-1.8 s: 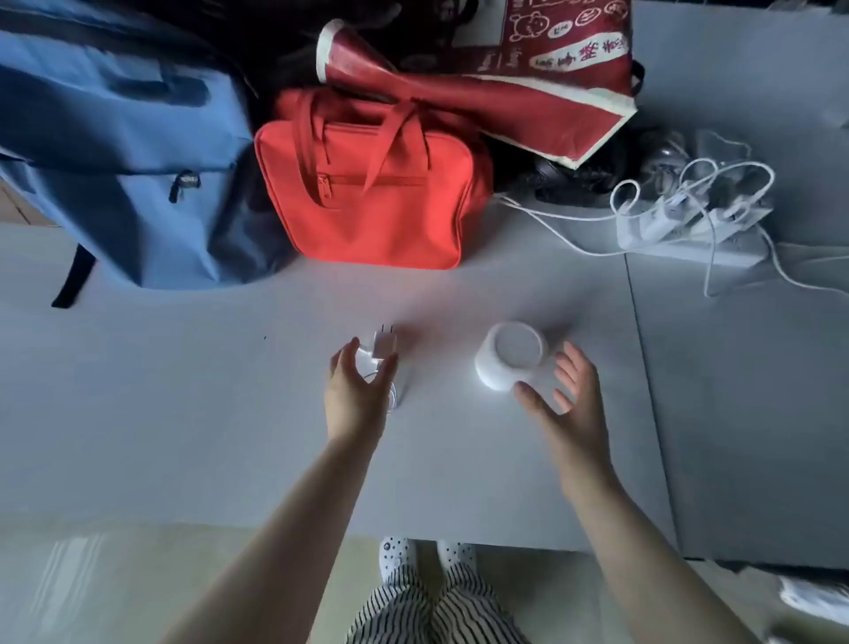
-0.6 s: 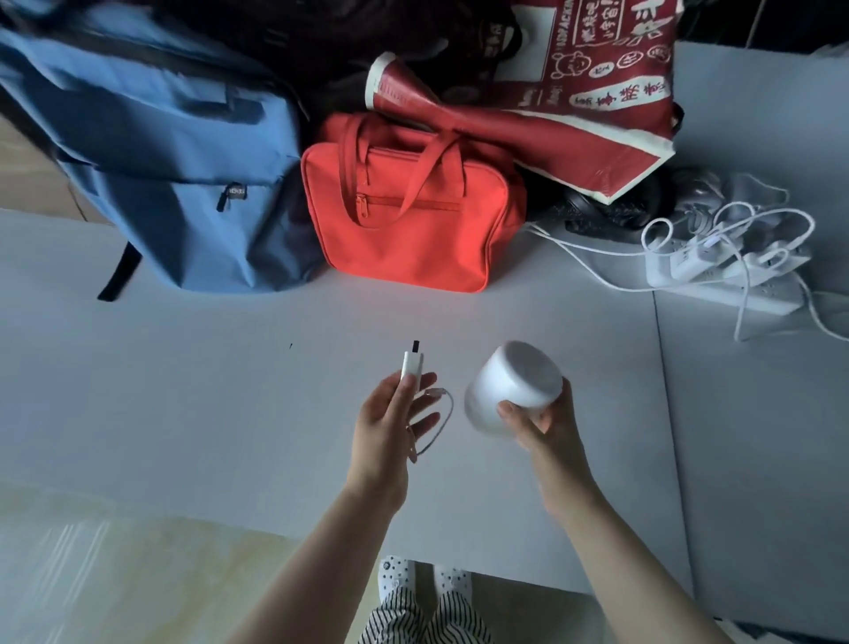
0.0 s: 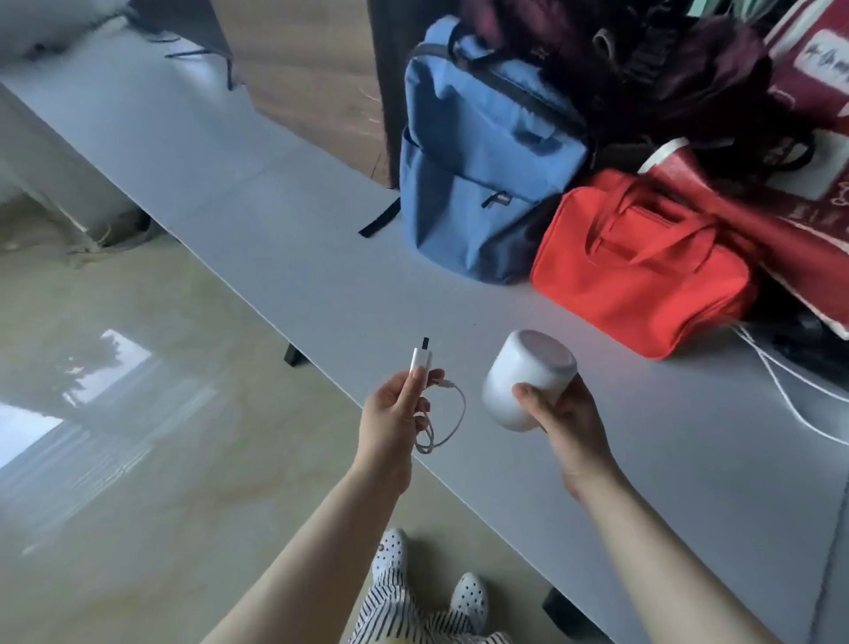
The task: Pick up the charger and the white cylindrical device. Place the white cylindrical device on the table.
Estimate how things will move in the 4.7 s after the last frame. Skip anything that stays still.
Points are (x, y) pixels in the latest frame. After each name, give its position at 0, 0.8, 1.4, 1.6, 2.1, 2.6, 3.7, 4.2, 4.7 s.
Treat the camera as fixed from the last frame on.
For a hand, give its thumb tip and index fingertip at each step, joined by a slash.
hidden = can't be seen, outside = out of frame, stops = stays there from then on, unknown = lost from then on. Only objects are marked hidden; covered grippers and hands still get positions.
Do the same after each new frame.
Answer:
white charger with cable: (421, 363) (126, 334) (40, 273) (52, 241) (60, 192) (52, 176) outside outside outside
white cylindrical device: (528, 378) (211, 300) (116, 238) (128, 204) (129, 155) (111, 141) (51, 79) (38, 57) (10, 47)
left hand: (419, 365)/(440, 372) (123, 337)/(152, 338) (41, 272)/(61, 274) (53, 240)/(72, 242) (61, 190)/(80, 193) (50, 175)/(69, 179) outside/(13, 108) outside/(2, 85) outside
right hand: (518, 392)/(523, 360) (190, 311)/(219, 284) (90, 243)/(126, 228) (104, 206)/(139, 194) (106, 152)/(140, 150) (89, 137)/(121, 136) (31, 74)/(62, 77) (17, 50)/(51, 57) outside/(22, 45)

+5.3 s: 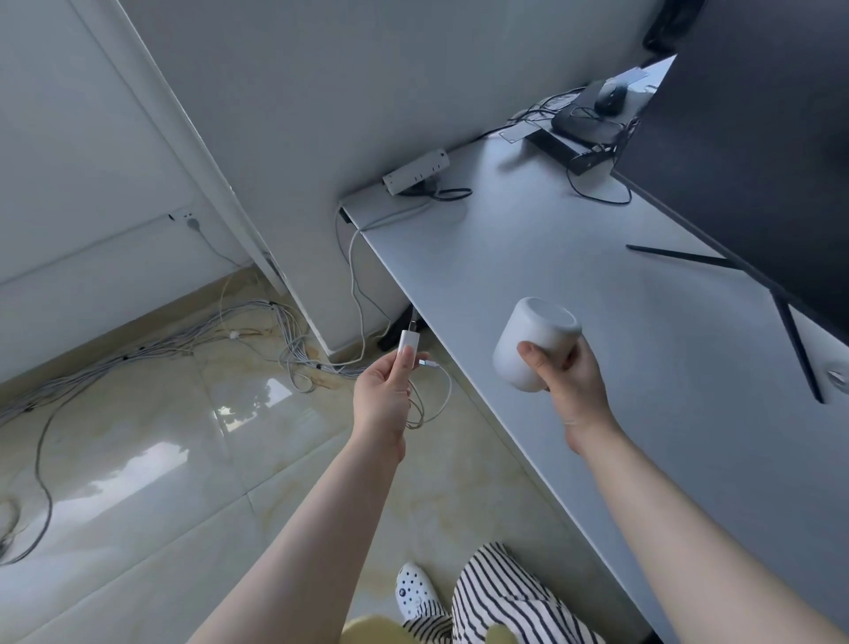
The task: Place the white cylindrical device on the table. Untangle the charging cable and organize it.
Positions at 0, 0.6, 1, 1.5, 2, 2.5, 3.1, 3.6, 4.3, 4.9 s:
white charger with cable: (409, 345) (422, 249) (444, 214) (452, 181) (472, 191) (491, 207) (487, 215) (489, 216) (497, 205) (496, 200)
white cylindrical device: (536, 343) (529, 253) (545, 229) (541, 215) (561, 245) (582, 263) (571, 280) (573, 275) (568, 241) (568, 241)
left hand: (406, 347)/(424, 355) (420, 249)/(434, 261) (444, 213)/(457, 226) (452, 181)/(458, 192) (472, 191)/(476, 201) (488, 208)/(497, 218) (484, 215)/(492, 226) (485, 215)/(495, 227) (494, 205)/(504, 215) (496, 204)/(504, 219)
right hand: (523, 346)/(536, 320) (515, 246)/(530, 237) (528, 217)/(546, 217) (519, 201)/(549, 204) (536, 234)/(574, 241) (553, 258)/(597, 261) (539, 279)/(585, 278) (540, 271)/(589, 274) (524, 246)/(534, 249) (506, 235)/(503, 232)

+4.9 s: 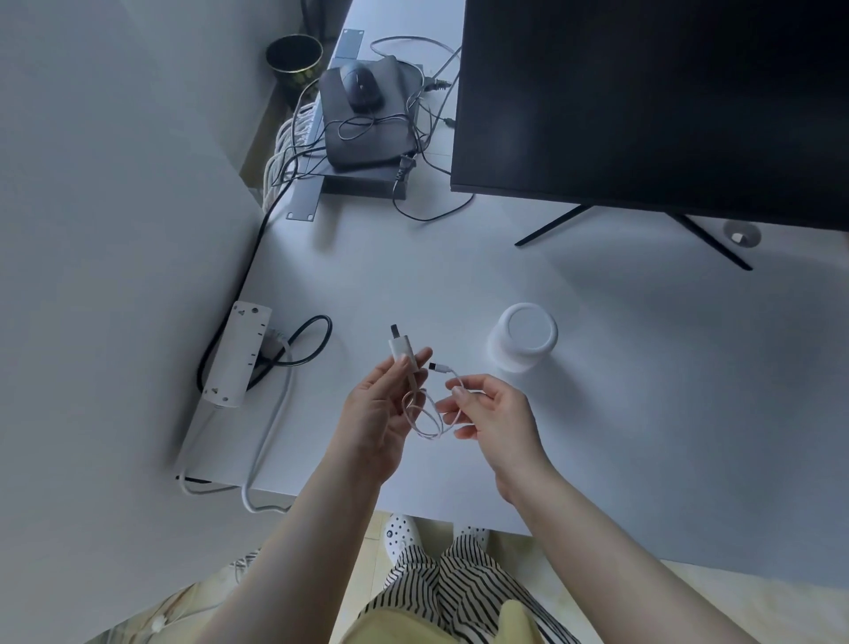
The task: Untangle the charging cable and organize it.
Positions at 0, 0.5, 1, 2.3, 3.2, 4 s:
white charger with cable: (401, 349) (384, 360) (371, 370) (383, 366) (333, 365) (326, 365)
left hand: (410, 359)/(422, 354) (407, 362)/(412, 359) (391, 365)/(403, 374) (419, 377)/(412, 356) (368, 369)/(366, 356) (360, 363)/(355, 356)
right hand: (457, 386)/(449, 385) (449, 389)/(428, 396) (441, 403)/(426, 389) (438, 389)/(435, 391) (462, 385)/(449, 383) (505, 405)/(495, 400)

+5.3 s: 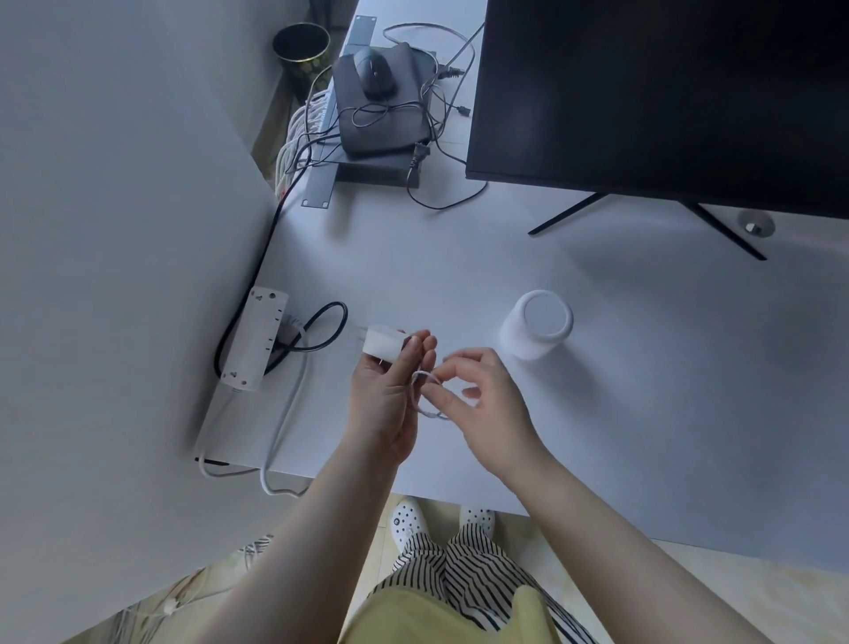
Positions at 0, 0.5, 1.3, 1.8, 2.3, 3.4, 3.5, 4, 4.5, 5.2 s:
white charger with cable: (383, 344) (378, 338) (377, 322) (393, 327) (389, 338) (355, 339) (355, 341) (345, 346) (352, 332) (397, 323)
left hand: (422, 340)/(415, 334) (416, 335)/(410, 337) (438, 359)/(399, 327) (454, 361)/(413, 329) (448, 369)/(410, 347) (409, 349)/(390, 347) (408, 348)/(391, 348) (395, 349)/(379, 350) (403, 332)/(387, 333) (434, 324)/(424, 318)
right hand: (419, 387)/(425, 387) (458, 367)/(456, 378) (484, 353)/(480, 359) (452, 364)/(469, 363) (450, 379)/(461, 389) (454, 385)/(469, 376) (465, 382)/(458, 380) (479, 380)/(471, 394) (530, 365)/(522, 369) (637, 375)/(626, 388)

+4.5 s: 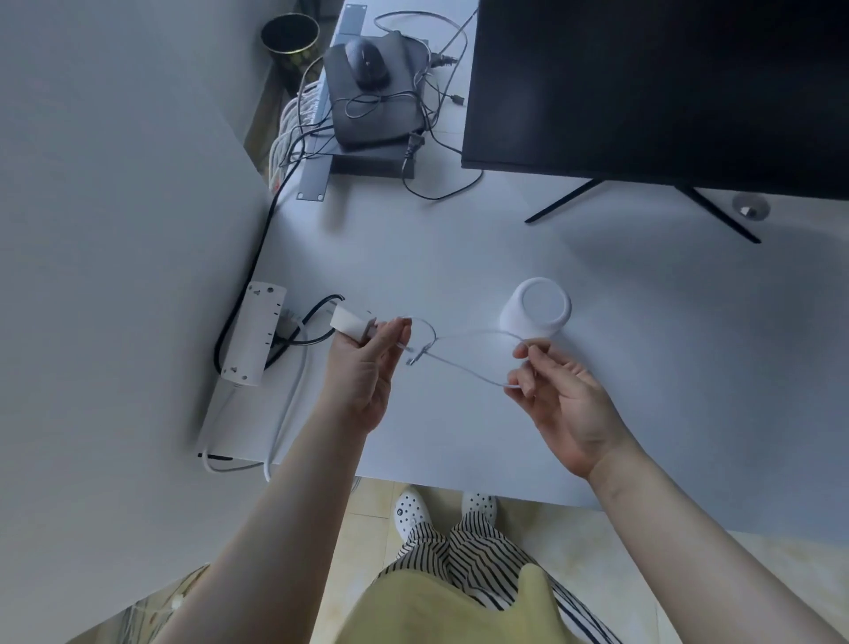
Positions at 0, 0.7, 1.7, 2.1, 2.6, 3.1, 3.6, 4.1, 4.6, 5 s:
white charger with cable: (352, 323) (396, 312) (476, 327) (471, 324) (475, 328) (459, 325) (477, 333) (460, 325) (416, 297) (461, 297)
left hand: (402, 322)/(387, 324) (433, 313)/(423, 307) (521, 343)/(514, 336) (521, 362)/(502, 344) (518, 373)/(504, 346) (505, 364)/(489, 329) (501, 360)/(503, 345) (483, 349)/(484, 336) (448, 309)/(443, 302) (524, 314)/(500, 320)
right hand: (530, 351)/(521, 355) (635, 357)/(625, 371) (550, 371)/(569, 351) (545, 363)/(560, 357) (555, 369)/(546, 357) (562, 385)/(543, 384) (527, 362)/(512, 358) (514, 360)/(509, 367) (535, 310)/(523, 320) (510, 290)/(514, 302)

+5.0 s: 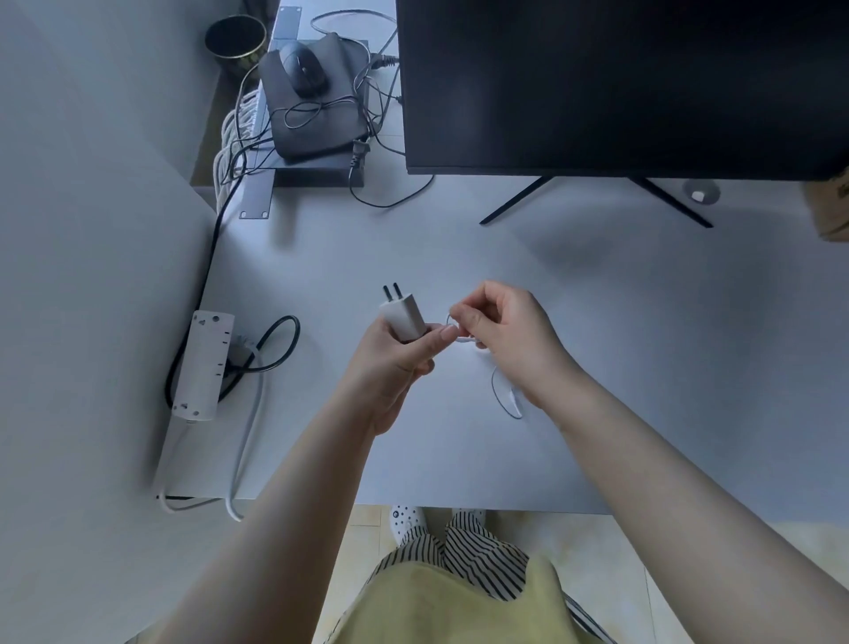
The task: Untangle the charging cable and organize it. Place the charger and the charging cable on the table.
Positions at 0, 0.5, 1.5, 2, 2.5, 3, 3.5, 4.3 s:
white charger with cable: (403, 319) (395, 311) (377, 316) (346, 328) (270, 315) (298, 361) (332, 369) (337, 379)
left hand: (469, 332)/(441, 342) (441, 317)/(417, 319) (416, 314)/(422, 317) (391, 337)/(368, 330) (306, 312)/(299, 322) (319, 346)/(313, 362) (353, 354)/(325, 370) (354, 369)/(315, 368)
right hand: (455, 306)/(459, 319) (468, 317)/(467, 314) (435, 335)/(440, 341) (558, 273)/(558, 283) (685, 381)/(630, 367) (684, 402)/(670, 395) (657, 397)/(659, 395) (672, 404)/(663, 392)

